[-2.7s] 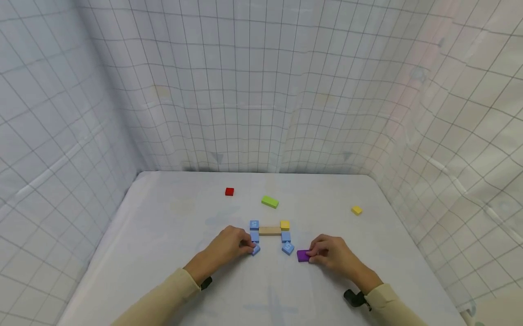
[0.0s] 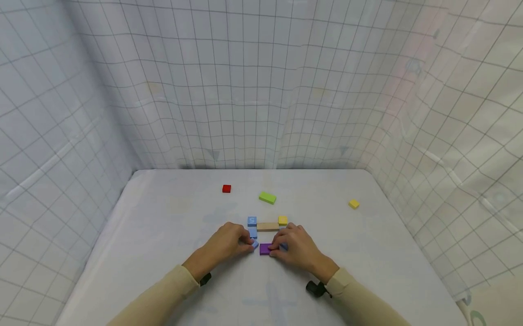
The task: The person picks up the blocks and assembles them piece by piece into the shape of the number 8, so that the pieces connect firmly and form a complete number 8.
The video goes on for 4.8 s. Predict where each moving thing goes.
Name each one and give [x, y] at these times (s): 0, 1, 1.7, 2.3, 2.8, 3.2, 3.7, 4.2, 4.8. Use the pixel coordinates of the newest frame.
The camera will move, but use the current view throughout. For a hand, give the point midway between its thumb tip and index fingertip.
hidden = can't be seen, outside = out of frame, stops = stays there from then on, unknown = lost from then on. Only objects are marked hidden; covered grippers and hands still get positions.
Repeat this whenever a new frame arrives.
right hand: [262, 252] [261, 251] [261, 251] [277, 244] stops

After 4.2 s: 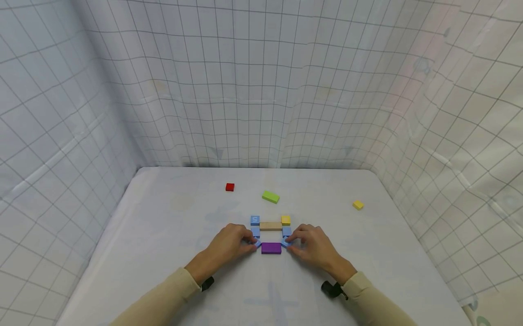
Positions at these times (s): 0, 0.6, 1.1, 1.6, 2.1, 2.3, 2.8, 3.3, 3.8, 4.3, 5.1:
left hand: [247, 246] [247, 246] [247, 236] [246, 231] [245, 232] [245, 231] [246, 232] [245, 230] [245, 220] stops
right hand: [279, 246] [280, 244] [281, 233] [279, 230] [280, 231] [280, 230] [280, 231] [280, 230] [293, 221] [307, 215] [339, 203]

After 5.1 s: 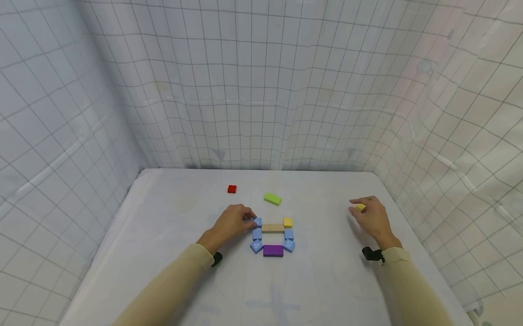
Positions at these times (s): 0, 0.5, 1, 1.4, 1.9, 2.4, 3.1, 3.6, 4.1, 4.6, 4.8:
yellow square block: [360, 207] [361, 207] [358, 207] [352, 208] [340, 211] [327, 211] [307, 211] [294, 211] [288, 211] stops
right hand: [342, 205] [349, 207] [350, 208] [343, 210] [330, 212] [317, 212] [299, 211] [287, 209] [280, 209] stops

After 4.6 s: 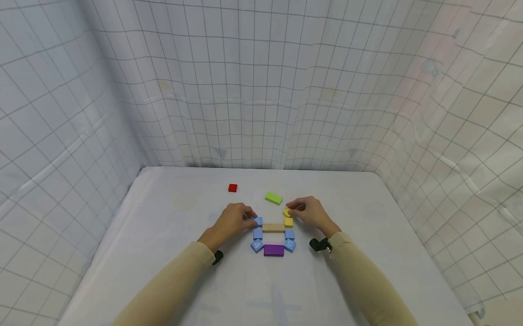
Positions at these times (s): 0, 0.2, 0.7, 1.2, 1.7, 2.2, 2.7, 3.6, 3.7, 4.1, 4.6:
red square block: [233, 187] [233, 187] [233, 187] [233, 187] [233, 187] [233, 187] [233, 187] [234, 188] [234, 189] [239, 192] [247, 198]
left hand: [248, 222] [248, 222] [248, 222] [248, 222] [249, 221] [248, 216] [233, 191] [228, 188] [228, 189] [232, 192] [240, 198]

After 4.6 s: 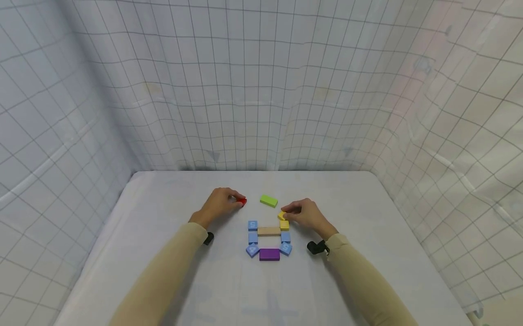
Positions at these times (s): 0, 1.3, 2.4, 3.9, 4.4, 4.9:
red square block: [242, 201] [252, 213] [254, 216] stops
left hand: [235, 202] [244, 211] stops
right hand: [275, 213] [275, 214] [275, 214] [275, 214] [274, 213] [268, 205]

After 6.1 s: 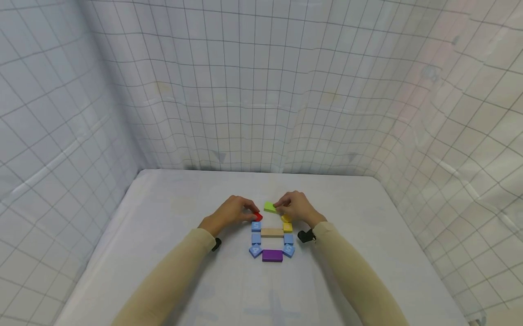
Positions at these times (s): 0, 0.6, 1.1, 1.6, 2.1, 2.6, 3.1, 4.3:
right hand: [268, 208] [268, 209] [267, 210] [267, 211] [267, 209] [276, 212] [275, 213] [277, 218]

